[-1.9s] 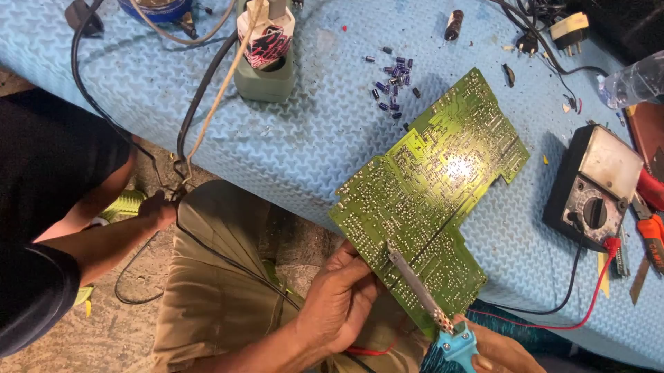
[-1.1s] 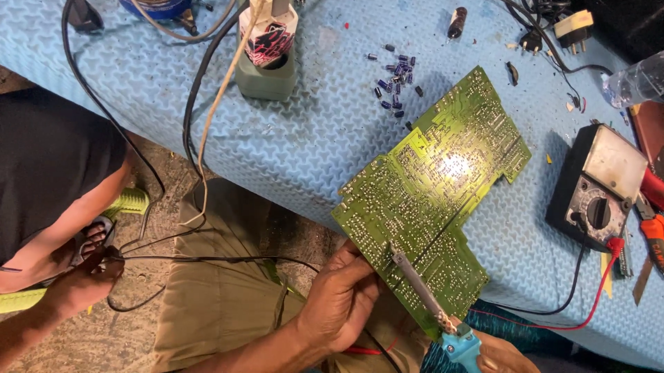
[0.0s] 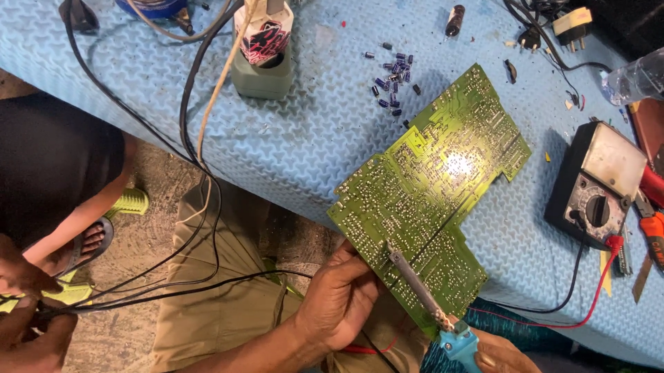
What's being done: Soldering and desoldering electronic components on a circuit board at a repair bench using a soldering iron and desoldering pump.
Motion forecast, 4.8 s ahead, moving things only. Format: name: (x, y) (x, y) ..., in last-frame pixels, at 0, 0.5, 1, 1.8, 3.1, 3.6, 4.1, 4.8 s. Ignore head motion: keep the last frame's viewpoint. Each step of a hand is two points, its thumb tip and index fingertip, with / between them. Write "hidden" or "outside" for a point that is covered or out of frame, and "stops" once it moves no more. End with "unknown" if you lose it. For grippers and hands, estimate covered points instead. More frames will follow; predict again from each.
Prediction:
blue-handled soldering iron: (446, 325) (445, 325) (447, 323) (445, 326) (447, 330) (422, 319) (435, 318) (427, 319)
left hand: (382, 263)/(385, 226) (379, 265)/(384, 226) (379, 260)/(382, 232) (376, 269)/(378, 234) (380, 264)/(391, 238) (372, 267)/(385, 250) (369, 271)/(332, 285) (383, 255)/(381, 270)
right hand: (489, 336)/(451, 324) (471, 329)/(447, 322) (470, 334)/(449, 323) (465, 339)/(440, 320) (453, 353)/(452, 320) (433, 308)/(427, 327) (447, 334)/(435, 319) unknown

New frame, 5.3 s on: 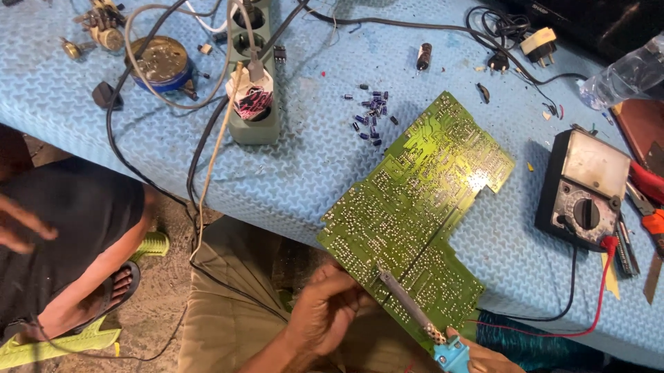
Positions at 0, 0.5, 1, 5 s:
green circuit board: (413, 221) (411, 218) (412, 218) (415, 235)
left hand: (359, 281)/(331, 296) (320, 252)/(340, 265) (334, 252)/(339, 273) (336, 286)/(351, 278)
right hand: (471, 356)/(451, 333) (487, 358)/(460, 337) (466, 345)/(446, 337) outside/(450, 370)

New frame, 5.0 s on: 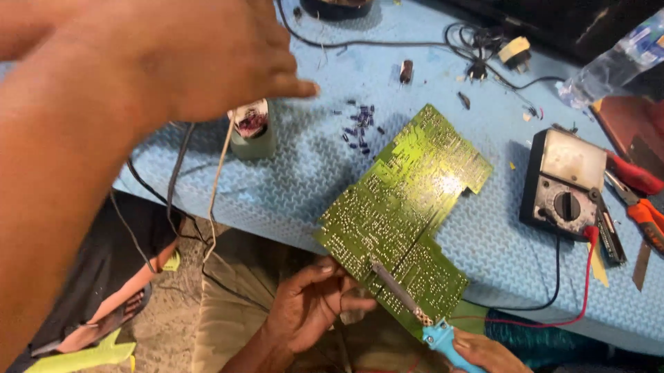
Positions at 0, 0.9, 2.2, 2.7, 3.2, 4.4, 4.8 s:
green circuit board: (403, 219) (399, 205) stops
blue-handled soldering iron: (427, 322) (454, 335) (447, 340) stops
left hand: (334, 268)/(348, 261) (362, 259)/(367, 251) (364, 259)/(371, 255) (364, 259)/(372, 256) (365, 260)/(371, 255) (324, 238)/(352, 239) (332, 241)/(335, 254)
right hand: outside/(449, 347) (471, 350)/(449, 336) (476, 360)/(454, 343) (477, 354)/(456, 336) (483, 351)/(456, 336) (469, 353)/(454, 335) (472, 350)/(450, 336)

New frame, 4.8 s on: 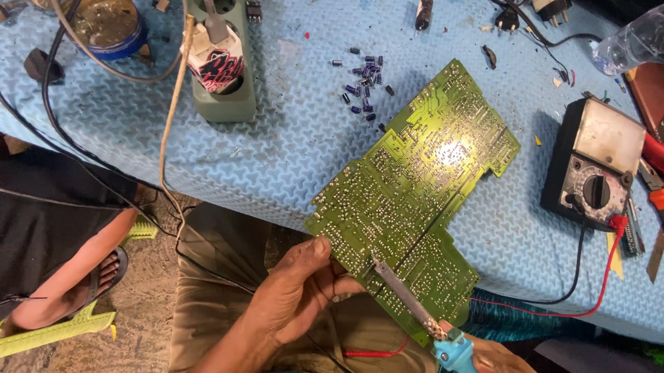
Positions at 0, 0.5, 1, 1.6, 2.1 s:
left hand: (327, 241)/(330, 256) (340, 249)/(320, 267) (339, 251)/(320, 264) (338, 254)/(323, 267) (341, 264)/(341, 264)
right hand: (467, 344)/(442, 326) (464, 340)/(443, 328) (458, 336)/(443, 321) (446, 325)/(447, 323) (472, 346)/(443, 323)

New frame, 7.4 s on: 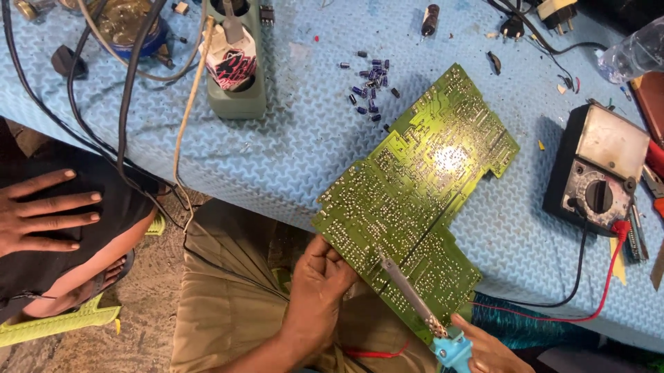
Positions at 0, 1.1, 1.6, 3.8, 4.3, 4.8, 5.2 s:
blue-handled soldering iron: (440, 333) (442, 328) (442, 329) hidden hidden (453, 326) (451, 327)
left hand: (362, 259)/(352, 234) (370, 270)/(371, 246) (361, 278)/(338, 271) (372, 259)/(375, 251) (367, 257)/(372, 246) (371, 261)/(374, 251) (376, 261)/(381, 248)
right hand: (456, 366)/(440, 344) (475, 352)/(441, 326) (457, 345)/(422, 318) unknown

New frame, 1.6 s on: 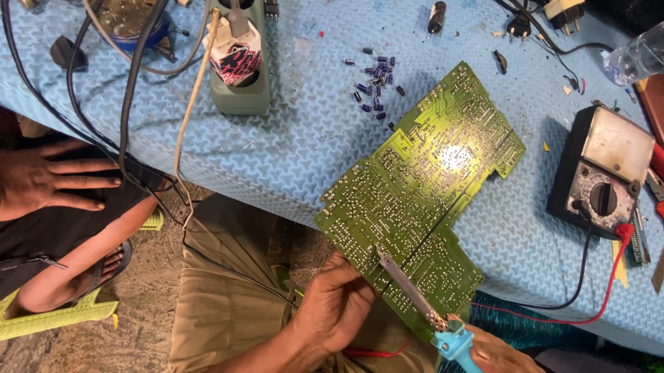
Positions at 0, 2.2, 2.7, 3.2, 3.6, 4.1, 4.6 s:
left hand: (361, 275)/(339, 267) (374, 256)/(376, 248) (369, 254)/(374, 243) (373, 257)/(376, 248) (378, 258)/(383, 244) (373, 258)/(371, 251) (371, 255)/(372, 255)

